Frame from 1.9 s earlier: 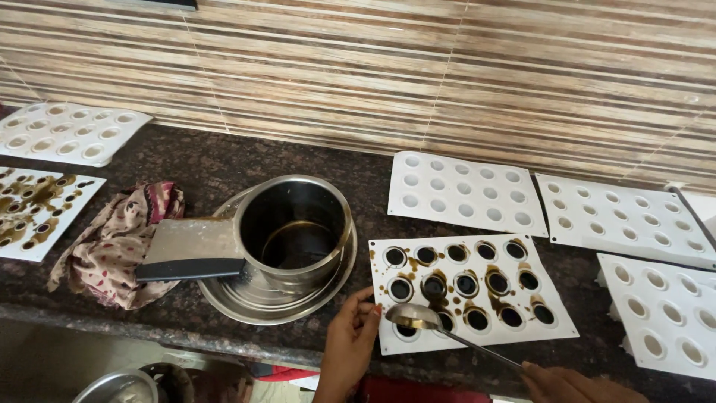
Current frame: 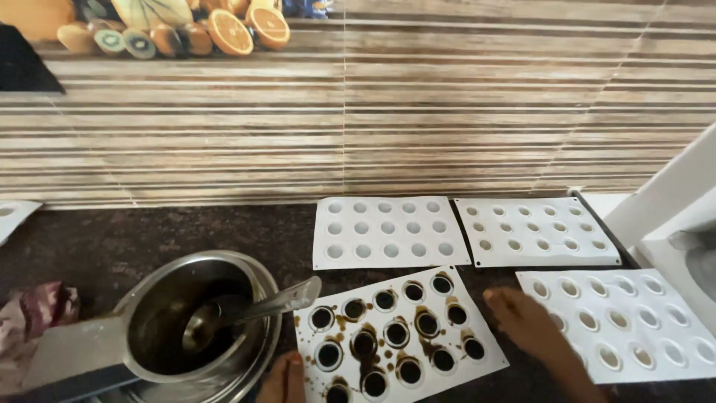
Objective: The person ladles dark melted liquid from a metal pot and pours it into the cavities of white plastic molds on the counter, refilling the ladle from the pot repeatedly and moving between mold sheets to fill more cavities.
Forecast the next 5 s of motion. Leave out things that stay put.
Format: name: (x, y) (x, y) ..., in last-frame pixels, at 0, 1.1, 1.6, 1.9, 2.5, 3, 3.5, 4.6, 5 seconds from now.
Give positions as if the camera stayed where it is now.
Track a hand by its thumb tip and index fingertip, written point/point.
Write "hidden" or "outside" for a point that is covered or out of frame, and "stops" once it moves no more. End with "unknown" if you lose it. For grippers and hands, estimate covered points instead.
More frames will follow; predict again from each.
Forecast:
white 15-cavity mold with dark filling: hidden (396, 336) (399, 339) (398, 344) (387, 379) outside outside outside outside
right hand: (485, 297)/(484, 306) (470, 288)/(467, 296) (471, 283)/(466, 290) (471, 279)/(465, 284) (452, 273)/(444, 278) (366, 322)/(360, 323) outside (67, 211)/(78, 227) (125, 189)/(144, 195)

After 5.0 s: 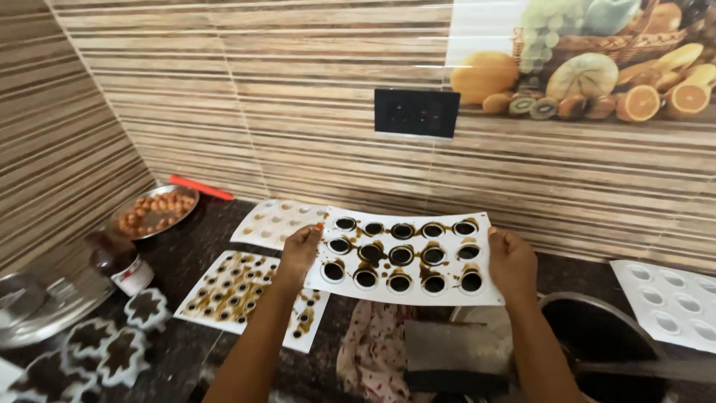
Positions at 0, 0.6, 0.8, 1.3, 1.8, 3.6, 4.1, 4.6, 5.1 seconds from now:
steel ladle: (643, 367) (643, 367) (643, 367) (643, 367) (643, 367) (643, 367) (643, 367) (595, 350) (597, 341)
steel pot: (599, 349) (599, 349) (599, 349) (599, 349) (599, 349) (599, 349) (599, 349) (591, 351) (584, 353)
left hand: (318, 229)/(326, 237) (339, 222)/(339, 227) (343, 222)/(341, 226) (348, 225)/(345, 228) (350, 229)/(347, 232) unknown
right hand: (492, 231)/(492, 236) (481, 236)/(483, 244) (480, 239)/(483, 251) (479, 244)/(481, 255) (478, 247)/(482, 260) unknown

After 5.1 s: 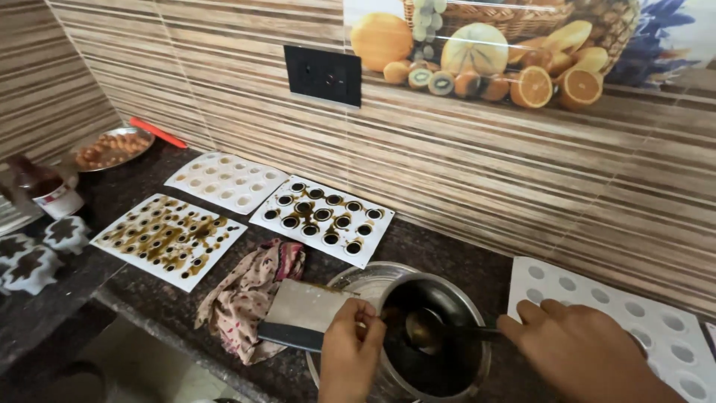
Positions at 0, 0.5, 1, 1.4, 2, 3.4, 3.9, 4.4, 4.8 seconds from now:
steel ladle: (464, 332) (484, 350) (473, 283) (421, 225) (404, 220) (395, 232) (394, 233) (377, 230) (364, 225)
steel pot: (431, 338) (442, 326) (407, 310) (413, 304) (409, 309) (404, 305) (404, 306) (407, 304) (409, 303)
left hand: (378, 321)/(373, 316) (396, 307)/(391, 297) (350, 307)/(346, 303) (354, 325)/(352, 318) (339, 334)/(351, 333) (350, 327)/(343, 324) (349, 329)/(343, 324) unknown
right hand: (528, 351)/(518, 328) (561, 378)/(554, 361) (556, 311)/(554, 299) (472, 241)/(479, 236) (439, 237)/(442, 226) (430, 251)/(431, 241) (432, 253)/(431, 240) (415, 246)/(414, 236) (405, 242)/(404, 227)

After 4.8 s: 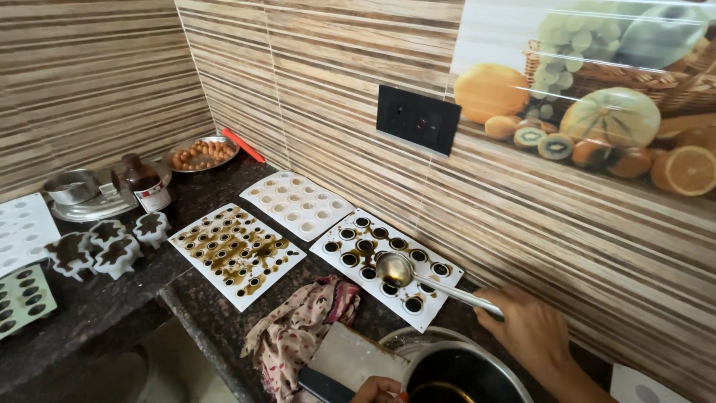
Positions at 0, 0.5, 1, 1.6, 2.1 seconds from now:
steel ladle: (434, 285) (431, 289) (561, 380) outside outside
steel pot: (465, 377) (464, 378) outside outside outside
left hand: (381, 383)/(395, 387) (393, 391)/(394, 385) (402, 394)/(400, 391) outside outside
right hand: (480, 317)/(480, 299) (480, 324)/(483, 304) outside/(657, 378) outside outside

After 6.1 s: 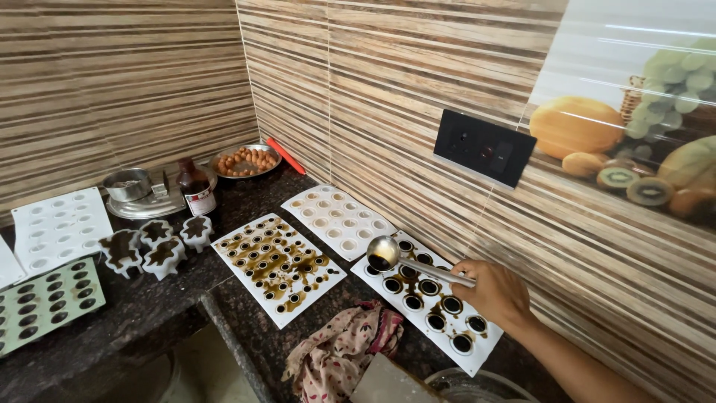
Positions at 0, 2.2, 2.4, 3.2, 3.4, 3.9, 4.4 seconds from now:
steel ladle: (416, 265) (467, 298) (468, 295) outside outside outside outside
right hand: (457, 290)/(456, 280) (524, 334)/(519, 313) (521, 333)/(519, 312) unknown

